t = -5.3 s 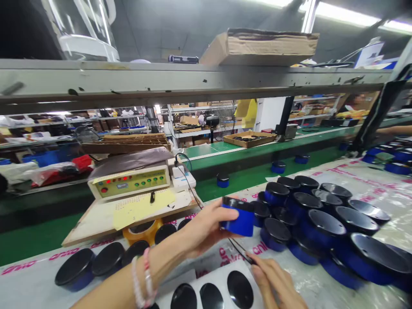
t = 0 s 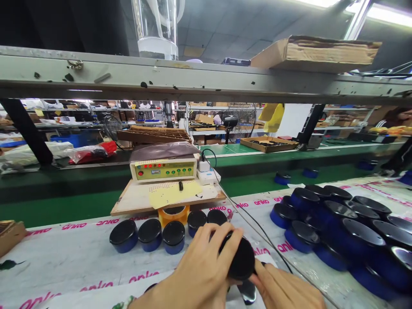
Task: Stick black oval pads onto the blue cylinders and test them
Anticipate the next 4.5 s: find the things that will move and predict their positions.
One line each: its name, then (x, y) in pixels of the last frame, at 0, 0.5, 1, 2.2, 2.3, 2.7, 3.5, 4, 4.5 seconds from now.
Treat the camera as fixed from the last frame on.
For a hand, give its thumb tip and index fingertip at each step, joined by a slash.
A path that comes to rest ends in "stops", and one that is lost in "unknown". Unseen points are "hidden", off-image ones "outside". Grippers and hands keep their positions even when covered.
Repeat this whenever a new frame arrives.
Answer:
blue cylinder with black top: (238, 256) (245, 245) hidden (235, 239) stops
blue cylinder with black top: (124, 235) (124, 235) hidden (117, 232) (108, 232) (105, 230) (97, 227) stops
blue cylinder with black top: (150, 234) (150, 234) (150, 234) (150, 234) (150, 234) (139, 246) (103, 255) (104, 247) (90, 255)
black test cable with plug: hidden hidden (193, 211) (129, 212) (140, 205) (133, 240) (105, 236) (179, 172) (198, 217)
left hand: (224, 263)/(238, 224) (254, 266)/(250, 231) unknown

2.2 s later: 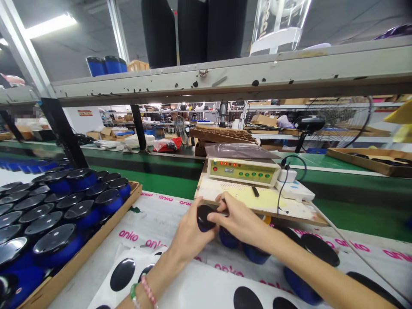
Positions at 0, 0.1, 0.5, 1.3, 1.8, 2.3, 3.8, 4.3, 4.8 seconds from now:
blue cylinder with black top: (206, 217) (194, 213) (190, 211) (184, 206) stops
blue cylinder with black top: (229, 237) (229, 237) (222, 238) (198, 233) (193, 225) (186, 228) stops
blue cylinder with black top: hidden hidden hidden hidden hidden hidden (285, 246) (283, 242) (282, 227)
black test cable with plug: (222, 204) (230, 200) (222, 231) (198, 217) (291, 179) (294, 237) hidden hidden hidden
left hand: (208, 226)/(201, 198) (200, 218)/(193, 196) (199, 223)/(206, 203) (190, 208)/(183, 195) (196, 238)/(197, 221) (245, 253)/(245, 226) (275, 217)/(301, 229) (308, 241)/(288, 218) (308, 250)/(292, 203)
right hand: (212, 214)/(221, 210) (217, 217)/(226, 212) (228, 242)/(227, 238) (192, 222)/(201, 220) (271, 187)/(291, 195) (284, 244)/(296, 242) unknown

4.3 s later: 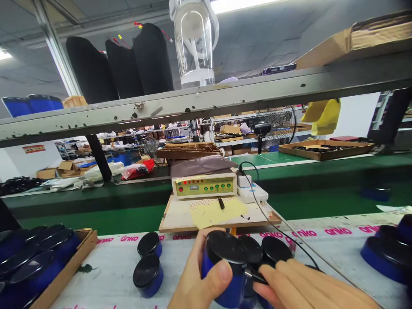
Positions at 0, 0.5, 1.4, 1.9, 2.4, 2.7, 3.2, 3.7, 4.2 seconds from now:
blue cylinder with black top: (256, 291) (256, 291) (256, 291) (256, 291) (279, 288) (277, 292) stops
blue cylinder with black top: (226, 268) (226, 268) (226, 268) (226, 268) (248, 288) (251, 294) (251, 294) (251, 294) (246, 291)
blue cylinder with black top: (250, 251) (250, 251) (250, 251) (250, 251) (250, 251) (250, 251) (250, 251) (250, 251) (249, 241)
blue cylinder with black top: (225, 264) (220, 249) (219, 249) (215, 275) (207, 266) stops
black test cable with plug: hidden hidden (240, 259) (289, 224) (285, 277) (294, 292) (295, 261) (274, 243) (251, 233)
left hand: (228, 264)/(228, 235) (235, 272)/(216, 224) (223, 264)/(209, 215) (207, 293)/(218, 253) outside/(251, 267) outside/(253, 268) outside/(253, 268) outside/(253, 267) outside/(239, 244)

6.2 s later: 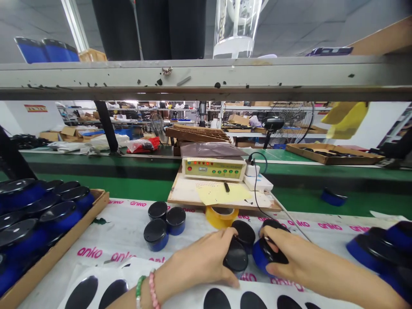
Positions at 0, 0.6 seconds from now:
black test cable with plug: (271, 245) (270, 254)
right hand: (274, 264)/(273, 257) (278, 273)/(275, 260)

